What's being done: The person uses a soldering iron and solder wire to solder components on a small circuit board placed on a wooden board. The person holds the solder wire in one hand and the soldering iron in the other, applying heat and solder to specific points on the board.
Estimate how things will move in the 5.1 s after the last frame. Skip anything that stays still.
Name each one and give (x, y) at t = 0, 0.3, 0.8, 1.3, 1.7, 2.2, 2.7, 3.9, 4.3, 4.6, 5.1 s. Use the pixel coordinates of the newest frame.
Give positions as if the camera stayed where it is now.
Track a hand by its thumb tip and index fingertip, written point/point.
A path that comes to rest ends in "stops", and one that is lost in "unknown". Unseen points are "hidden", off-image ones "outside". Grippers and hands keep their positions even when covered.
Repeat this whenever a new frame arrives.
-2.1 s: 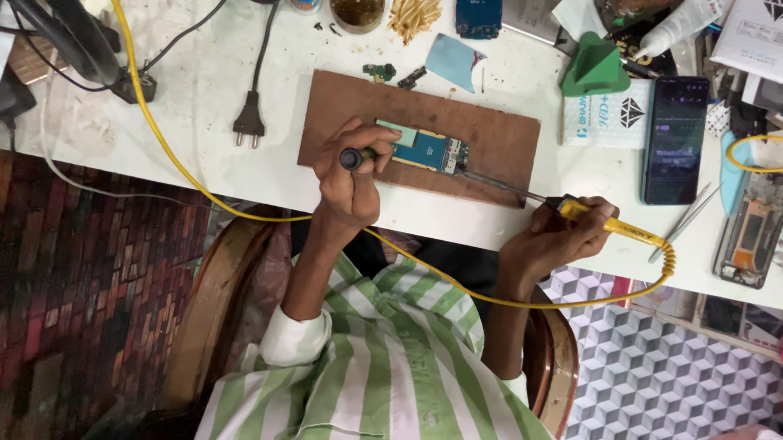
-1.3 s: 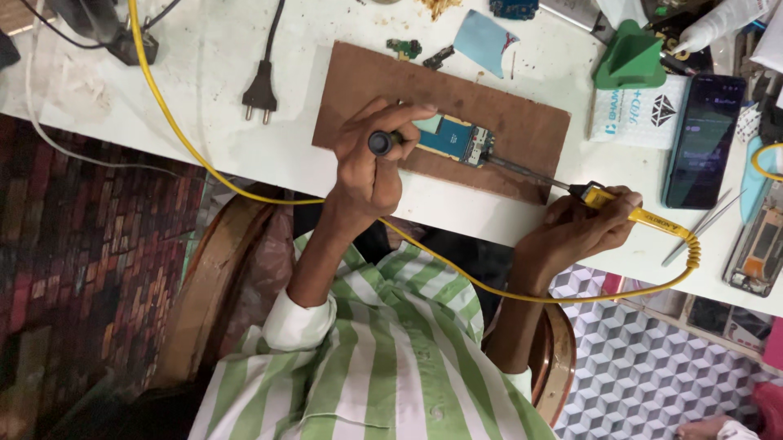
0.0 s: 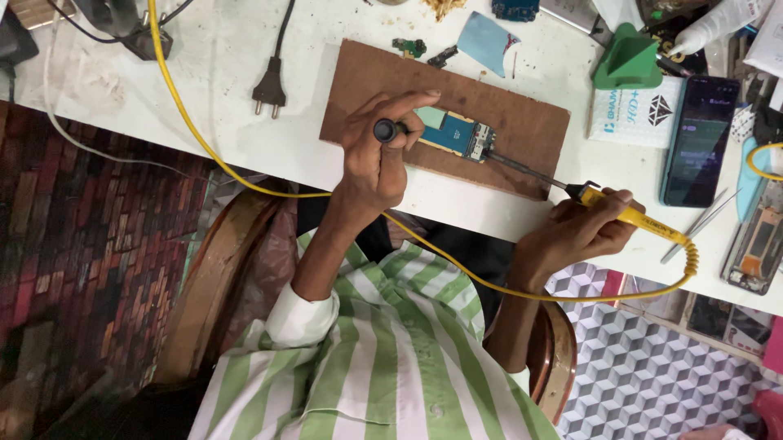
yellow soldering iron: (593, 198) (591, 196) (591, 199) (591, 195) (596, 183) (601, 65) (554, 6) (614, 96) (616, 220) (597, 202) (582, 204)
black-capped screwdriver: (388, 130) (386, 126) (385, 125) (383, 124) (379, 133) (380, 124) (386, 120) (371, 118) (375, 123) stops
left hand: (400, 125)/(431, 90) (399, 122)/(430, 88) (396, 121)/(426, 86) (398, 121)/(427, 87) (396, 123)/(423, 89) (396, 122)/(424, 85) (401, 116)/(432, 80) (383, 113)/(418, 77) (389, 115)/(417, 81) stops
right hand: (631, 196)/(604, 200) (626, 195)/(604, 200) (628, 191)/(608, 197) (626, 191)/(608, 196) (618, 170)/(612, 175) (625, 64)/(613, 70) (562, 1)/outside (642, 112)/(633, 92) (664, 241)/(636, 211) (647, 217)/(612, 198) (622, 215)/(598, 203)

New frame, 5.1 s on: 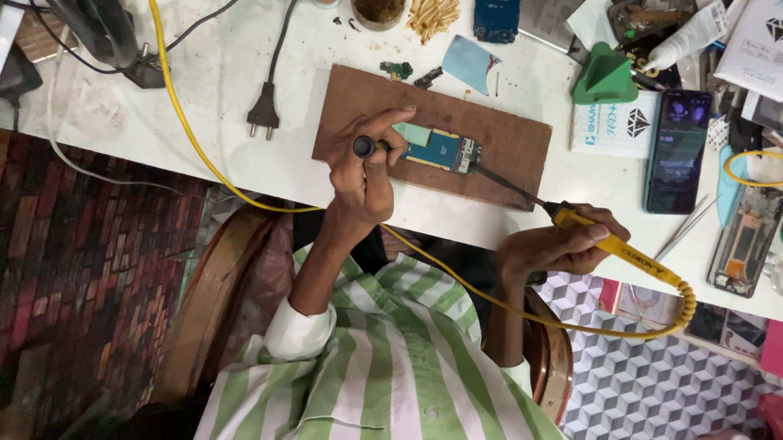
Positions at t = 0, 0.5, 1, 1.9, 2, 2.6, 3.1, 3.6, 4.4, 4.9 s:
yellow soldering iron: (569, 219) (569, 211) (551, 203) (565, 185) (569, 183) (563, 204) (561, 188) (565, 193) (557, 203) (552, 202)
right hand: (607, 228)/(585, 217) (607, 213)/(575, 208) (586, 190)/(561, 193) (581, 179)/(599, 169) (589, 169)/(615, 167) (588, 203)/(577, 197) (581, 167)/(580, 187) (577, 178)/(574, 196) (567, 181)/(565, 205) (553, 193)/(567, 204)

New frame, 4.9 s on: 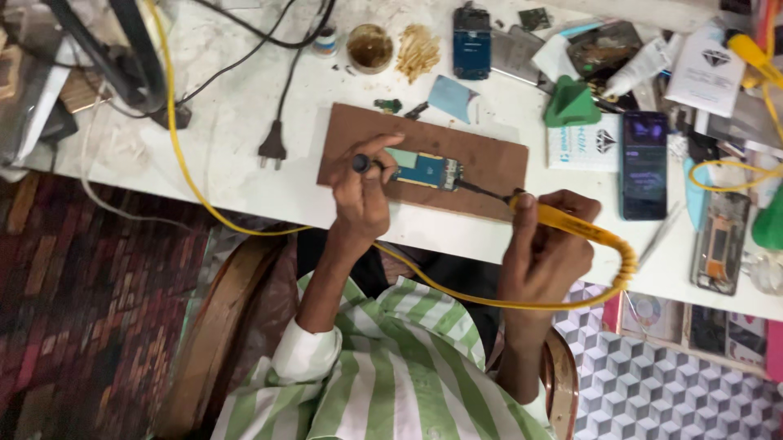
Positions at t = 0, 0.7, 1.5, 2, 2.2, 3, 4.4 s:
yellow soldering iron: (531, 207) (530, 207) (532, 215) (531, 195) (527, 195) (525, 189) (534, 207)
right hand: (530, 198)/(545, 208) (534, 196)/(543, 213) (552, 206)/(550, 225) (564, 179)/(552, 192) (553, 193)/(546, 196) (532, 177)/(541, 200) (537, 192)/(545, 209)

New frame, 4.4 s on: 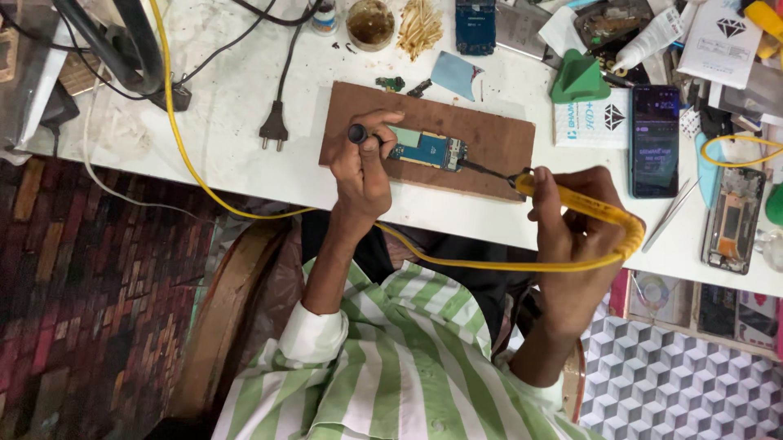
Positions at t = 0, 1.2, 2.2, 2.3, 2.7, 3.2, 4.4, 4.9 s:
yellow soldering iron: (536, 187) (504, 27) (517, 64) (512, 65) (509, 63) (538, 54) (574, 185) (578, 186)
right hand: (538, 171)/(547, 189) (522, 32)/(515, 22) (543, 62)/(528, 65) (533, 64)/(520, 71) (530, 65)/(515, 63) (576, 51)/(556, 52) (602, 189)/(579, 184) (608, 189)/(578, 186)

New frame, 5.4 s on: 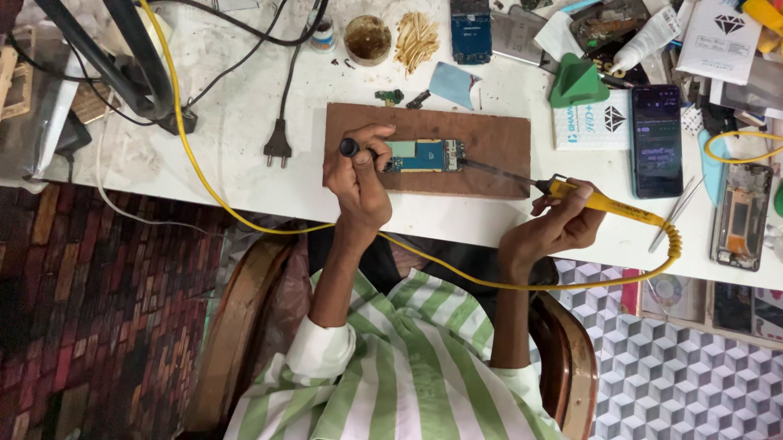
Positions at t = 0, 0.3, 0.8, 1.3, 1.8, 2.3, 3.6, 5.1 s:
yellow soldering iron: (563, 189) (551, 186) (539, 154) (546, 144) (532, 144) (536, 162) (530, 186) (528, 180)
right hand: (588, 190)/(569, 188) (577, 176)/(561, 177) (530, 143)/(536, 146) (529, 133)/(544, 123) (529, 134)/(548, 129) (542, 139)/(548, 165) (546, 171)/(546, 183) (545, 161)/(550, 169)

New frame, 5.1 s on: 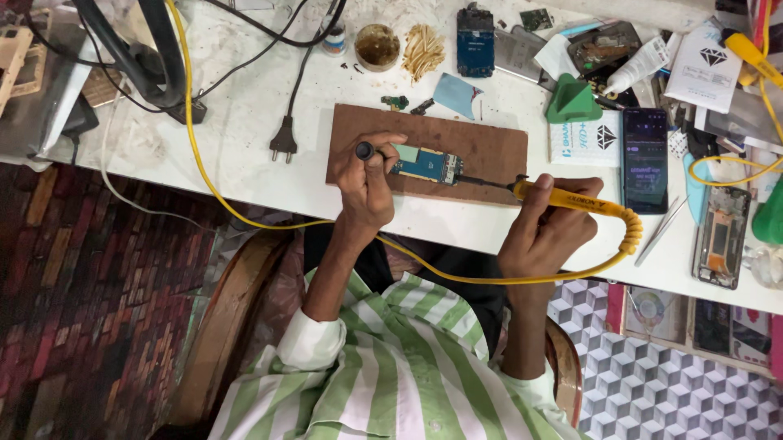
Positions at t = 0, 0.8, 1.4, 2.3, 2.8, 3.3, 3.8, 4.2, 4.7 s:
yellow soldering iron: (531, 192) (527, 185) (590, 177) (513, 82) (496, 100) (496, 92) (502, 95) (509, 99) (553, 142)
blue circuit board with pale green patch: (423, 164) (424, 164) (424, 162) (423, 157) (426, 158) (433, 158) (434, 164) (435, 168) (436, 176)
right hand: (547, 175)/(551, 183) (540, 173)/(544, 176) (634, 174)/(620, 175) (534, 85)/(525, 79) (519, 101)/(509, 96) (511, 102)/(503, 96) (518, 103)/(511, 98) (529, 105)/(515, 104) (558, 164)/(565, 137)

